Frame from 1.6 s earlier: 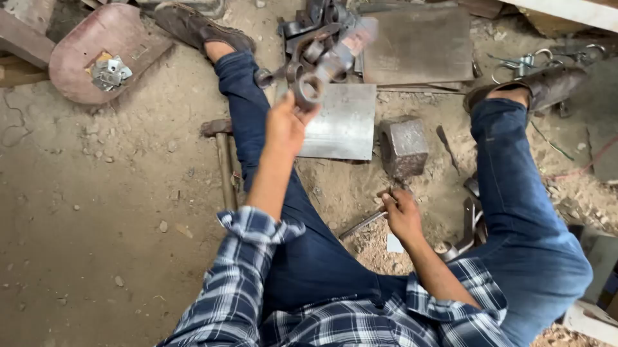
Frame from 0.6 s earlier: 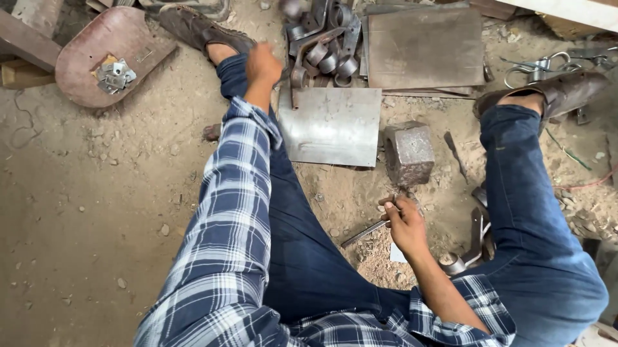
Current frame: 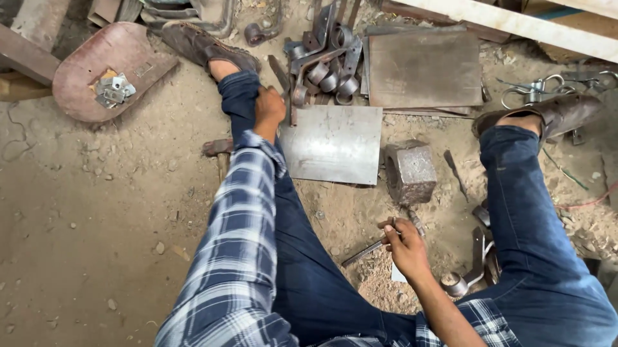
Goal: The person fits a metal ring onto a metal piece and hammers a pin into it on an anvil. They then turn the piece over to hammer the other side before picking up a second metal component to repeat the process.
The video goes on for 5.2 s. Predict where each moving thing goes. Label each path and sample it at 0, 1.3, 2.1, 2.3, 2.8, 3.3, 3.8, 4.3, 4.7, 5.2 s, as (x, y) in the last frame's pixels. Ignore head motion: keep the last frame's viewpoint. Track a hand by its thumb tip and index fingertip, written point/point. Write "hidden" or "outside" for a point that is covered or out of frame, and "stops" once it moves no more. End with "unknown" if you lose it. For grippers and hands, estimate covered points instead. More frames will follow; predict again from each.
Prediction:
dark curved hinge strap with ring end: (278, 75) (292, 58) (275, 47) stops
rust-streaked hinge strap with ring end: (311, 67) hidden (315, 72) (314, 75) (353, 129) (383, 135) (379, 133) (307, 36) (287, 25) (287, 25)
dark brown hinge strap with ring end: hidden hidden hidden hidden hidden hidden hidden hidden (328, 66) (322, 97)
left hand: (283, 98)/(275, 93) (296, 69)/(286, 59) (316, 97)/(310, 91) (313, 99)/(310, 96) (343, 155)/(347, 153) (364, 171)/(371, 161) (360, 167)/(368, 161) (322, 75)/(315, 66) (336, 89)/(313, 60) (329, 121)/(317, 101)

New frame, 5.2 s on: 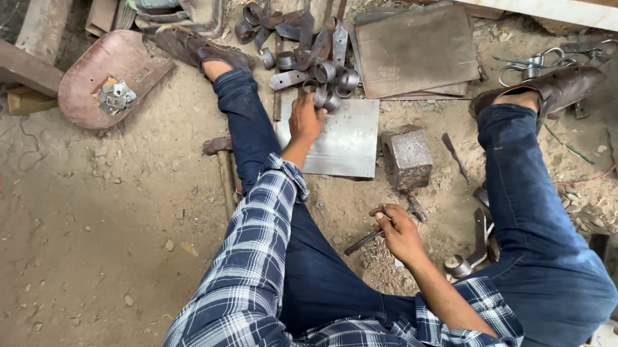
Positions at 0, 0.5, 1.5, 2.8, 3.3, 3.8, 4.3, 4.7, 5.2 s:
thin metal pin: (382, 209) (383, 209) (379, 215) (376, 210) (374, 212) (372, 216) stops
dark brown hinge strap with ring end: (317, 89) (315, 92) (344, 123) (284, 29) (284, 29) hidden hidden hidden hidden
grey pointed hinge strap with ring end: (332, 98) (332, 98) (332, 98) (329, 98) (328, 107) (355, 131) (351, 118) (276, 40) (269, 66)
steel two-hole hinge strap with ring end: (295, 77) (295, 77) (295, 77) (295, 77) (295, 77) (295, 77) (295, 77) (291, 86) (287, 94)
left hand: (326, 112)/(313, 93) (335, 107)/(311, 101) (334, 150)/(326, 145) (334, 88)/(318, 77) (330, 122)/(326, 114) (331, 164)/(343, 153) (331, 151)/(340, 141) (299, 74)/(290, 45) (306, 95)/(306, 94)
right hand: (379, 215)/(373, 215) (378, 216)/(372, 215) (373, 221)/(368, 219) (373, 215)/(367, 214) (372, 219)/(366, 217) (370, 223)/(365, 220) stops

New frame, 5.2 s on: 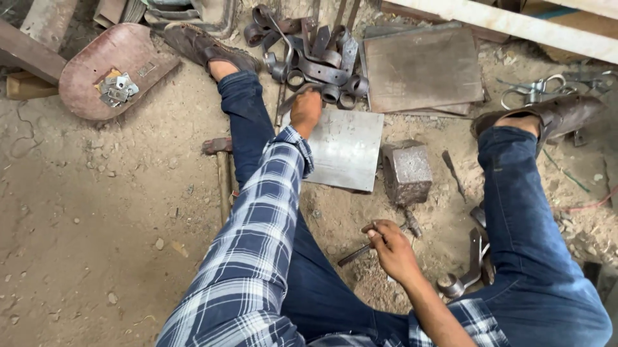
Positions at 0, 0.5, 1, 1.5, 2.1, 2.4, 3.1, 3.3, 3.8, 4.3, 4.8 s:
thin metal pin: (373, 226) (372, 225) (371, 230) (371, 232) (369, 232) (371, 233) (371, 233) (371, 233) (390, 219) (424, 218) (414, 210)
steel two-hole hinge strap with ring end: (297, 96) (337, 120) (335, 158) (339, 158) (339, 163) (342, 160) (333, 153) (334, 153) (347, 156) (402, 203) (387, 205)
rusty brown hinge strap with ring end: (327, 103) (329, 104) (329, 135) (329, 135) (323, 134) (332, 136) stops
left hand: (315, 99)/(316, 98) (334, 123)/(329, 121) (340, 179)/(335, 173) (343, 178)/(314, 153) (347, 186)/(333, 159) (348, 171)/(335, 156) (321, 136)/(349, 147) (322, 138)/(350, 149) (353, 159)/(367, 162) (404, 208)/(415, 203) (370, 188)/(371, 148)
right hand: (371, 233)/(366, 231) (369, 233)/(365, 231) (367, 237)/(363, 233) (367, 240)/(363, 237) (366, 239)/(362, 237) (367, 240)/(363, 237) (367, 240)/(363, 237) (367, 240)/(363, 238) (380, 226)/(370, 230) (415, 214)/(404, 215) (408, 211)/(406, 227)

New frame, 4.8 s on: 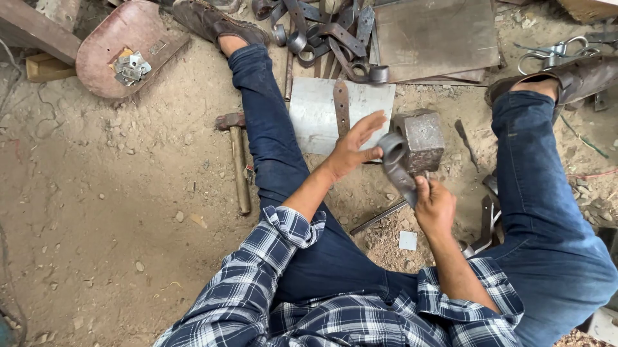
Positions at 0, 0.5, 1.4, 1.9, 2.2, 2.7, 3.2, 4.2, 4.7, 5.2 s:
small metal-handled hammer: (388, 211) (388, 211) (388, 211) (388, 211) (388, 211) (388, 211) (388, 211) (397, 202) (398, 199) (446, 168)
thin metal pin: (427, 175) (427, 175) (427, 175) (423, 173) (419, 173) (430, 135) (416, 134) hidden hidden hidden
steel two-hole hinge strap with ring end: (399, 172) (395, 170) (408, 138) (415, 137) (414, 137) (408, 137) (403, 137) (410, 135) (410, 133) (404, 133)
left hand: (382, 151)/(383, 113) (387, 145)/(389, 144) (400, 139)/(392, 112) (398, 146)/(399, 110) (397, 143)/(398, 115) (395, 143)/(395, 113) stops
right hand: (420, 177)/(419, 193) (439, 164)/(429, 174) (423, 176)/(427, 174) (422, 175)/(424, 171) (420, 175)/(426, 167) (435, 134)/(444, 129) (416, 134)/(421, 130) (400, 193)/(401, 202) (404, 191)/(409, 208) (450, 168)/(443, 169)

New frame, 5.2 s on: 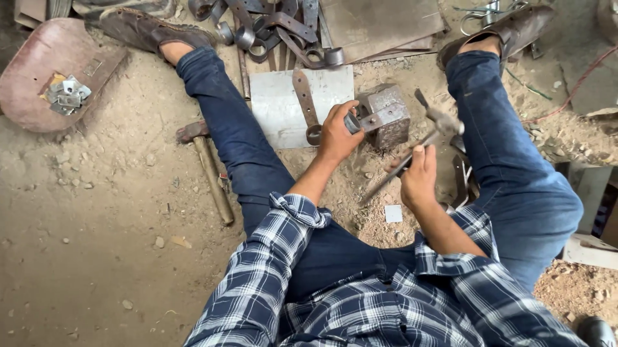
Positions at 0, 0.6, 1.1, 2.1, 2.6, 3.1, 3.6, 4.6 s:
small metal-handled hammer: (415, 152) (392, 147) (407, 146) (418, 127) (417, 130) (398, 93) (409, 96) (417, 109)
steel two-hole hinge strap with ring end: (370, 120) (368, 119) (371, 122) (392, 106) (382, 111) (377, 114) (365, 124) (350, 125)
left hand: (360, 129)/(356, 102) (359, 131)/(352, 103) (358, 131)/(352, 106) (385, 118)/(384, 95) (373, 122)/(370, 101) (371, 127)/(366, 104) (346, 133)/(342, 113) (335, 134)/(330, 114)
right hand: (419, 146)/(413, 149) (397, 153)/(396, 170) (411, 151)/(401, 169) (426, 134)/(422, 148) (415, 134)/(415, 148) (381, 109)/(395, 98) (398, 109)/(398, 108) (411, 120)/(401, 126)

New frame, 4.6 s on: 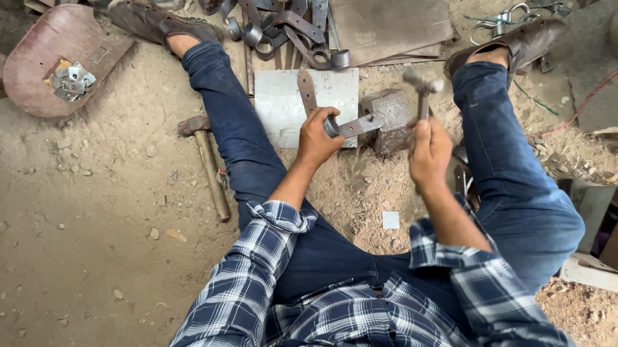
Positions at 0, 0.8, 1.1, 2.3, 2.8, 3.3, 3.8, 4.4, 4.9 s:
small metal-handled hammer: (423, 114) (405, 128) (410, 127) (411, 135) stops
thin metal pin: hidden hidden hidden hidden (386, 162) (375, 183) (364, 192) stops
steel two-hole hinge strap with ring end: (354, 126) (353, 129) (354, 138) (373, 168) (368, 164) (331, 139) (316, 55) outside outside
left hand: (339, 134)/(335, 113) (338, 135)/(334, 114) (339, 140)/(334, 121) (355, 175)/(356, 160) (348, 171)/(352, 156) (320, 141)/(308, 127) (321, 55)/(298, 50) (352, 71)/(351, 43) (337, 74)/(343, 60)
right hand: (417, 124)/(405, 131) (407, 146)/(413, 130) (410, 146)/(414, 123) (386, 157)/(388, 150) (390, 147)/(393, 144) (375, 170)/(376, 165) (370, 176)/(369, 165) (364, 183)/(361, 172) (451, 174)/(457, 157)

